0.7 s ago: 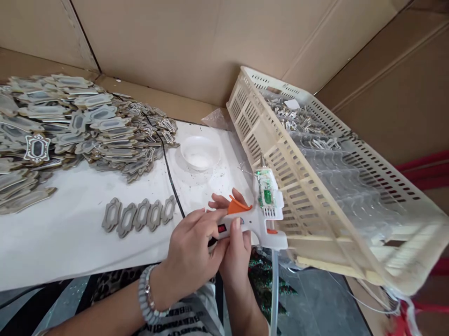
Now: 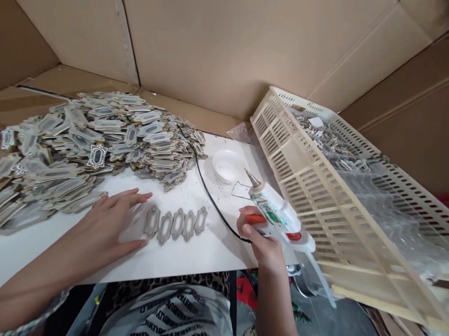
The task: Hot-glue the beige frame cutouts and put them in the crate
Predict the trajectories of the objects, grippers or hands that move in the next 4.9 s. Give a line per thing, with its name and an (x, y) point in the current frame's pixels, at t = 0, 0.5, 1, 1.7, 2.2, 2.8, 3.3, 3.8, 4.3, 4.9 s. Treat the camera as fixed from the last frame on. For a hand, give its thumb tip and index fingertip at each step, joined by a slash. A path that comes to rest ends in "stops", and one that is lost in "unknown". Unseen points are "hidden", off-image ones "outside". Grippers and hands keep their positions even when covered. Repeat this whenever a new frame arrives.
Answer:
white hot glue gun: (279, 218) (254, 229) (241, 221) (240, 212) (244, 202) (241, 204) (241, 204) (242, 204) (260, 193) (232, 218)
beige frame cutout: (152, 221) (153, 222) (159, 228) (200, 220) (181, 179) (179, 184) (180, 186) (180, 186) (176, 181) (173, 177)
left hand: (142, 230)/(144, 198) (147, 229)/(151, 206) (176, 238)/(161, 216) (202, 225)/(197, 219) (185, 183)/(181, 172) (180, 190)/(183, 180) (181, 192)/(183, 181) (182, 192)/(184, 181) (180, 186)/(176, 170) (174, 180)/(170, 167)
right hand: (244, 223)/(236, 215) (220, 229)/(228, 236) (208, 225)/(207, 230) (205, 219)/(208, 209) (227, 214)/(220, 207) (224, 215)/(218, 215) (223, 215)/(218, 207) (224, 214)/(219, 209) (236, 203)/(231, 208) (212, 223)/(218, 228)

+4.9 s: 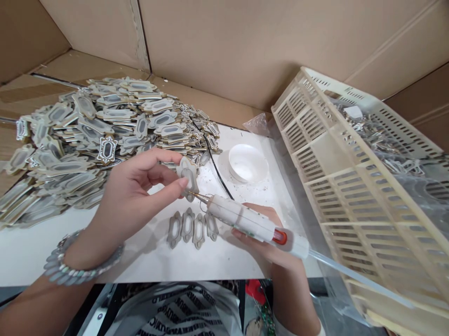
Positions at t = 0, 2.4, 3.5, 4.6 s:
white hot glue gun: (251, 224) (273, 196) (273, 194) (244, 226)
beige frame cutout: (175, 229) (175, 229) (231, 220) (193, 186)
right hand: (229, 229)/(237, 235) (248, 197)/(252, 208) (234, 210)/(243, 208) (225, 223)/(226, 228)

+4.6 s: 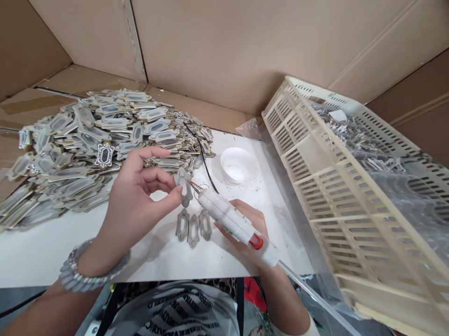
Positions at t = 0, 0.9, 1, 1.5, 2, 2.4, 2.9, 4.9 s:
white hot glue gun: (234, 224) (231, 222) (233, 223) (248, 209) (229, 227) (226, 226) (226, 226) (246, 205)
beige frame cutout: (184, 187) (185, 189) (185, 189) (183, 188) (173, 177) (176, 178) (176, 180) hidden
left hand: (183, 187)/(168, 156) (185, 191)/(169, 159) (185, 191)/(169, 158) (184, 189)/(169, 158) (175, 182)/(152, 149) (177, 183)/(156, 150) (177, 186)/(152, 152) (143, 214)/(133, 181)
right hand: (217, 222)/(217, 226) (218, 221)/(218, 227) (218, 221)/(218, 226) (225, 212)/(229, 217) (221, 229)/(219, 233) (222, 229)/(219, 234) (223, 229)/(222, 235) (233, 206)/(236, 214)

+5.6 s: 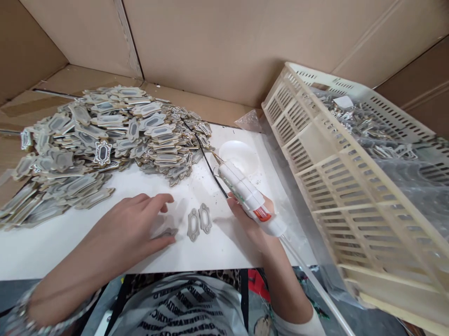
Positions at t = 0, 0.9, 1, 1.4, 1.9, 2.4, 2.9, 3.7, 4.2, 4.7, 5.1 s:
white hot glue gun: (247, 195) (240, 219) (235, 226) (221, 227) (219, 225) (218, 225) (219, 223) (247, 212) (264, 205) (267, 206) (229, 232)
beige frame cutout: (167, 233) (166, 211) (164, 202) (159, 189) (155, 193) (156, 193) (154, 192) (206, 221) (221, 232) (183, 207) (147, 198)
left hand: (170, 230)/(170, 206) (148, 220)/(162, 214) (147, 214)/(161, 211) (146, 198)/(156, 198) (145, 203)/(154, 201) (147, 209)/(155, 206) (146, 206)/(158, 203) (197, 232)/(188, 212) (203, 207)/(213, 222) (191, 215)/(185, 188) (168, 199)/(143, 183)
right hand: (229, 200)/(233, 209) (224, 216)/(224, 223) (226, 221)/(220, 228) (217, 225)/(211, 229) (217, 225)/(210, 229) (220, 226)/(213, 230) (221, 225)/(215, 230) (213, 233)/(215, 216) (235, 238)/(211, 219) (232, 225)/(222, 216) (214, 232)/(216, 237)

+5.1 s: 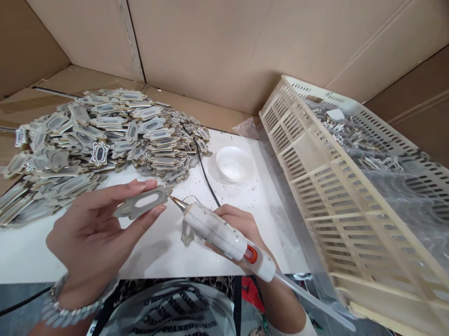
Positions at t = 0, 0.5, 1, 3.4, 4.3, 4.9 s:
white hot glue gun: (223, 237) (220, 238) (220, 238) (236, 211) (238, 210) (223, 232)
beige frame cutout: (187, 235) (187, 235) (187, 235) (187, 235) (181, 238) (160, 195)
left hand: (164, 203)/(140, 186) (167, 206)/(147, 187) (166, 203)/(148, 186) (131, 218)/(138, 204) (170, 236)/(187, 222) (152, 204)/(157, 202)
right hand: (208, 237)/(210, 242) (204, 239)/(203, 242) (206, 239)/(208, 245) (214, 214)/(222, 224) (216, 212)/(223, 221) (212, 229)/(213, 241)

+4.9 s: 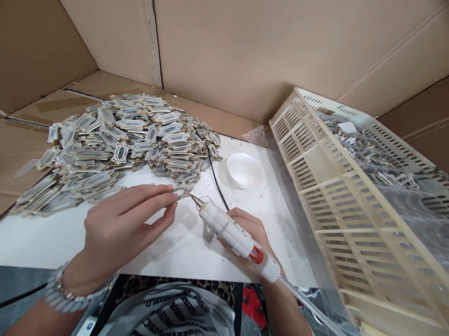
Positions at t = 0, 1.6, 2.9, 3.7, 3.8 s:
white hot glue gun: (234, 235) (250, 220) (260, 234) (231, 245) (231, 245)
beige frame cutout: (178, 194) (194, 219) (194, 226) (165, 210) (165, 210)
left hand: (170, 202)/(175, 201) (189, 226)/(180, 208) (196, 237)/(189, 208) (172, 217)/(158, 202) (172, 215)/(156, 202)
right hand: (222, 232)/(223, 243) (218, 225)/(222, 221) (221, 240)/(227, 238) (225, 242)/(219, 251) (225, 242)/(219, 251)

